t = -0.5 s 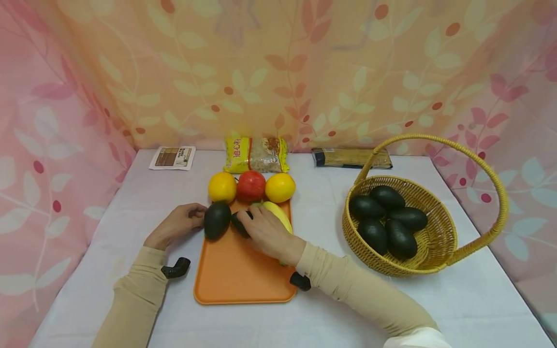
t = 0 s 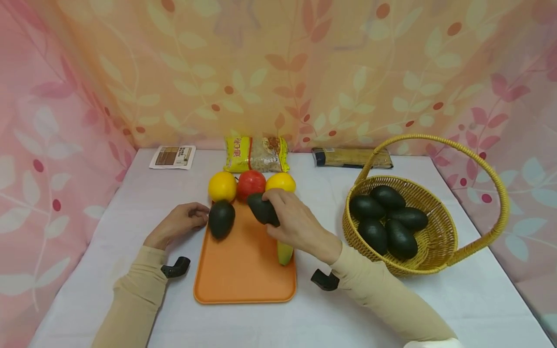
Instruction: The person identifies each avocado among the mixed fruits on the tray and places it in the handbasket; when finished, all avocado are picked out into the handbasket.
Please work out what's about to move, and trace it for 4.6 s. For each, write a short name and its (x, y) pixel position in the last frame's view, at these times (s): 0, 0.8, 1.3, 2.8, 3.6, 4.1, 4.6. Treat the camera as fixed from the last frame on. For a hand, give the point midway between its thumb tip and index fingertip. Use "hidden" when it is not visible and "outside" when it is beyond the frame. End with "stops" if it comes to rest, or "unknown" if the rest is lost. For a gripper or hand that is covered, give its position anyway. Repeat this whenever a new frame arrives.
dark green avocado: (264, 210) (390, 201) (426, 210) hidden (426, 242) stops
right hand: (263, 213) (393, 203) (426, 214) (392, 207) (259, 210) (226, 227) (221, 232)

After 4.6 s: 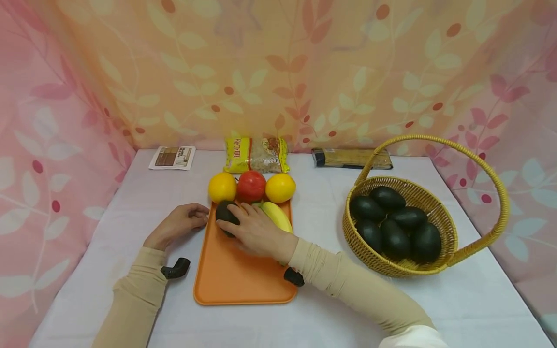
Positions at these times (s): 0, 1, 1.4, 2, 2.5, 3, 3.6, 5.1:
dark green avocado: (228, 218) (231, 215) (234, 220) (247, 228) (328, 199) (380, 218) (388, 214) (395, 221)
right hand: (222, 233) (225, 234) (226, 237) (238, 233) (320, 197) (374, 216) (380, 212) (391, 218)

